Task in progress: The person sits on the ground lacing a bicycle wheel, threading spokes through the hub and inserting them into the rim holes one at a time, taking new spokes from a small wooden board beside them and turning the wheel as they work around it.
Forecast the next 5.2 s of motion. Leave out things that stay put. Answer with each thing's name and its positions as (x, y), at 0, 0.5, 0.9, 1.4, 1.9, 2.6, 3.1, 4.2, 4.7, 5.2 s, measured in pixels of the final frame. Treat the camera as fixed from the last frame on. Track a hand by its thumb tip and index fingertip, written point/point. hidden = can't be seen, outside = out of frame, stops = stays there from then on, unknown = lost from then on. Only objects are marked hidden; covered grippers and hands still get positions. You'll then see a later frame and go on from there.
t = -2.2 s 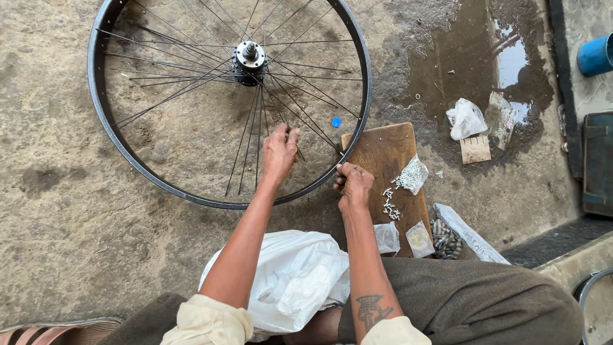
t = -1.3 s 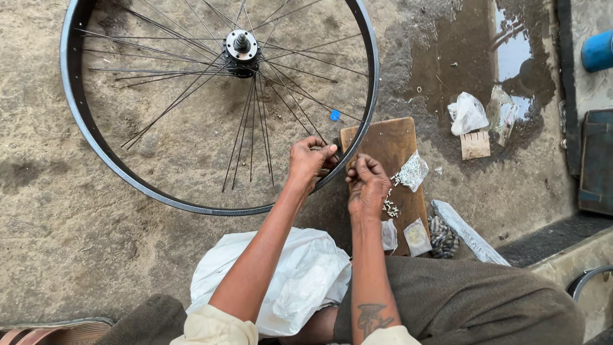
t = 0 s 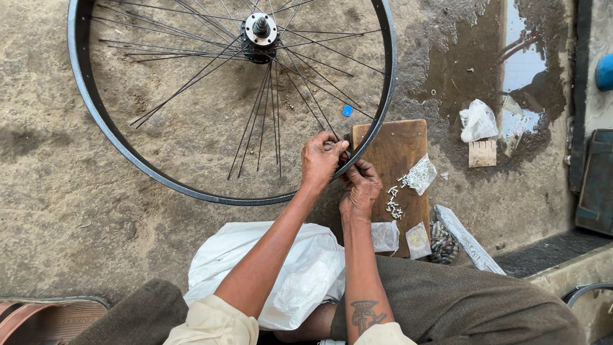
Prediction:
black bicycle wheel with hub and spokes: (241, 40) (240, 41) (240, 42) (244, 42) (245, 50) (244, 52) (242, 53) (238, 45) stops
left hand: (346, 143)/(342, 144) (345, 144)/(341, 143) (344, 145)/(340, 143) (342, 156)/(340, 148) (346, 153)/(339, 149) (343, 155)/(338, 151) (340, 156)/(338, 151) (344, 152)/(335, 154) (345, 150)/(340, 148) (335, 157)/(344, 144)
right hand: (350, 163)/(354, 160) (350, 164)/(352, 160) (349, 163)/(351, 159) (346, 165)/(351, 161) (345, 163)/(349, 159) stops

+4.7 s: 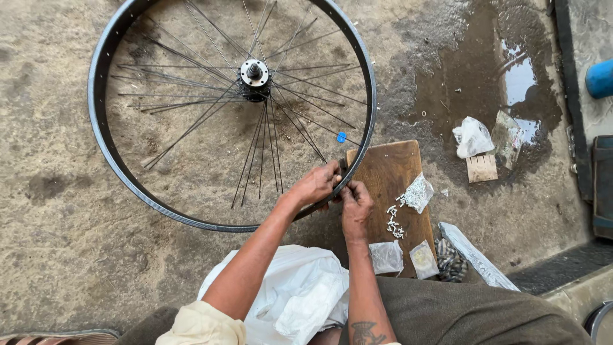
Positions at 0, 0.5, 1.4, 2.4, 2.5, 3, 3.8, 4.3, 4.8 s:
left hand: (343, 175)/(338, 173) (334, 182)/(342, 170) (342, 177)/(338, 175) (345, 173)/(339, 177) (347, 173)/(342, 174) (344, 173)/(338, 173) (337, 186)/(335, 177) (253, 90)/(233, 64) (241, 106)/(228, 83)
right hand: (341, 185)/(341, 185) (342, 185)/(344, 184) (343, 183)/(343, 184) (345, 181)/(343, 183) (344, 183)/(345, 183) (343, 181)/(342, 180) (369, 116)/(392, 109) (356, 112)/(365, 98) (358, 111)/(366, 93)

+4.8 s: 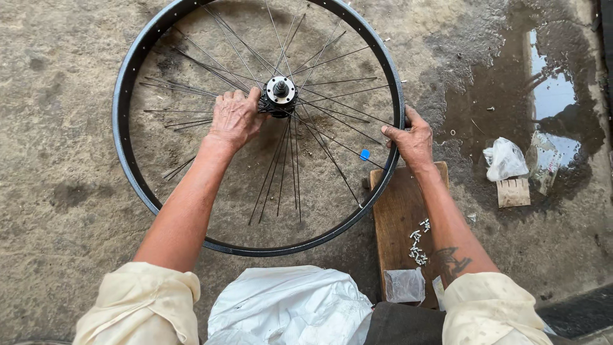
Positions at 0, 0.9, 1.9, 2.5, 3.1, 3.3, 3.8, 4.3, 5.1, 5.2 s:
black bicycle wheel with hub and spokes: (265, 109) (267, 118) (272, 114) stops
left hand: (263, 117)/(252, 94) (247, 111)/(234, 111) (227, 139)/(222, 130) (286, 166)/(283, 171) (214, 138)/(221, 140) (230, 111)/(236, 113) (262, 129)/(258, 113) (256, 111)/(252, 108) (277, 157)/(274, 166) (299, 162)/(300, 165)
right hand: (384, 128)/(394, 109) (387, 127)/(397, 105) (403, 113)/(412, 99) (297, 134)/(294, 129) (327, 185)/(323, 186) (324, 193)/(321, 191) (341, 198)/(338, 190) (339, 199)/(338, 191) (340, 201)/(341, 197) (327, 207)/(327, 205)

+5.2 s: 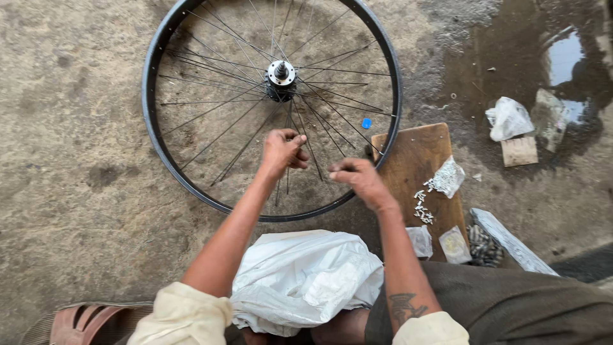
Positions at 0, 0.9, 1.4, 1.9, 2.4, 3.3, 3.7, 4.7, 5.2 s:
left hand: (304, 134)/(305, 138) (339, 182)/(337, 173) (327, 199)/(320, 198) (340, 162)/(339, 171) (353, 159)/(354, 169) (362, 149)/(362, 154) (363, 148)/(364, 155) (365, 152)/(364, 158) (363, 153)/(362, 158)
right hand: (333, 174)/(333, 174) (349, 181)/(345, 176) (354, 177)/(346, 166) (382, 171)/(389, 162) (389, 140)/(393, 140) (426, 189)/(430, 184) (425, 192)/(429, 192) (389, 168)/(389, 164) (385, 176)/(386, 173)

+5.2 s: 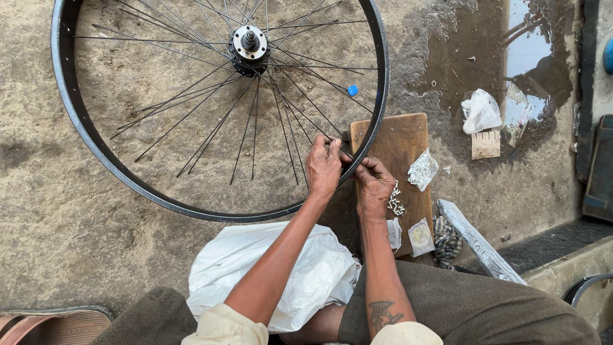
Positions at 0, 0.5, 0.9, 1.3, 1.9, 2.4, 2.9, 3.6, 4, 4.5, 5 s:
black bicycle wheel with hub and spokes: (230, 52) (230, 51) (231, 49) (233, 49) (231, 51) (232, 51) (233, 53) (230, 60) (221, 63) (223, 61) (218, 64)
left hand: (338, 139)/(336, 143) (341, 149)/(333, 144) (341, 147)/(333, 143) (341, 142)/(333, 138) (341, 145)/(333, 141) (340, 143)/(329, 139) (340, 145)/(329, 148) (345, 150)/(336, 148) (342, 150)/(333, 148) (340, 145)/(332, 146) (338, 142)/(329, 147)
right hand: (359, 163)/(359, 160) (356, 163)/(357, 161) (355, 160)/(357, 158) (353, 157)/(355, 154) (354, 161)/(356, 158) (351, 162)/(356, 158) (351, 161)/(350, 159) (348, 158)/(348, 157) (349, 162)/(348, 157) (340, 153)/(344, 151) (351, 154)/(349, 147)

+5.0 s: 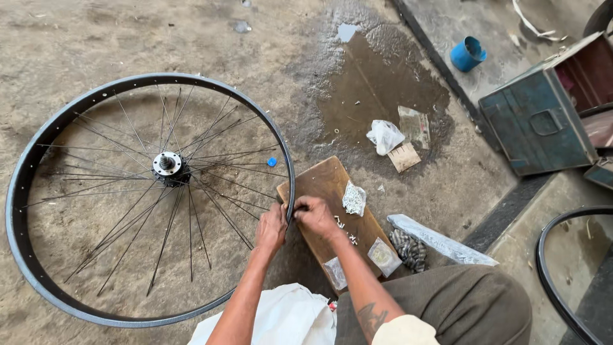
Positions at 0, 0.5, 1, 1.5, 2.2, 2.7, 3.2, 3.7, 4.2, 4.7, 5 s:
black bicycle wheel with hub and spokes: (157, 188) (159, 183) (164, 182) (164, 181) (167, 178) (166, 178) (169, 171) stops
left hand: (283, 207)/(278, 215) (285, 211)/(281, 210) (289, 207)/(282, 208) (287, 207)/(281, 209) (281, 197)/(274, 189) (265, 198)/(260, 207) (278, 206)/(279, 215) (284, 190)/(284, 194) (284, 192)/(284, 196) (287, 194)/(288, 196) (287, 194)/(289, 198)
right hand: (296, 213)/(293, 208) (332, 217)/(333, 212) (332, 193)/(333, 190) (351, 163)/(351, 162) (307, 221)/(304, 221) (289, 231)/(287, 231) (301, 200)/(300, 201) (316, 184)/(315, 185) (307, 206)/(306, 200) (303, 209)/(304, 207) (305, 202)/(307, 201)

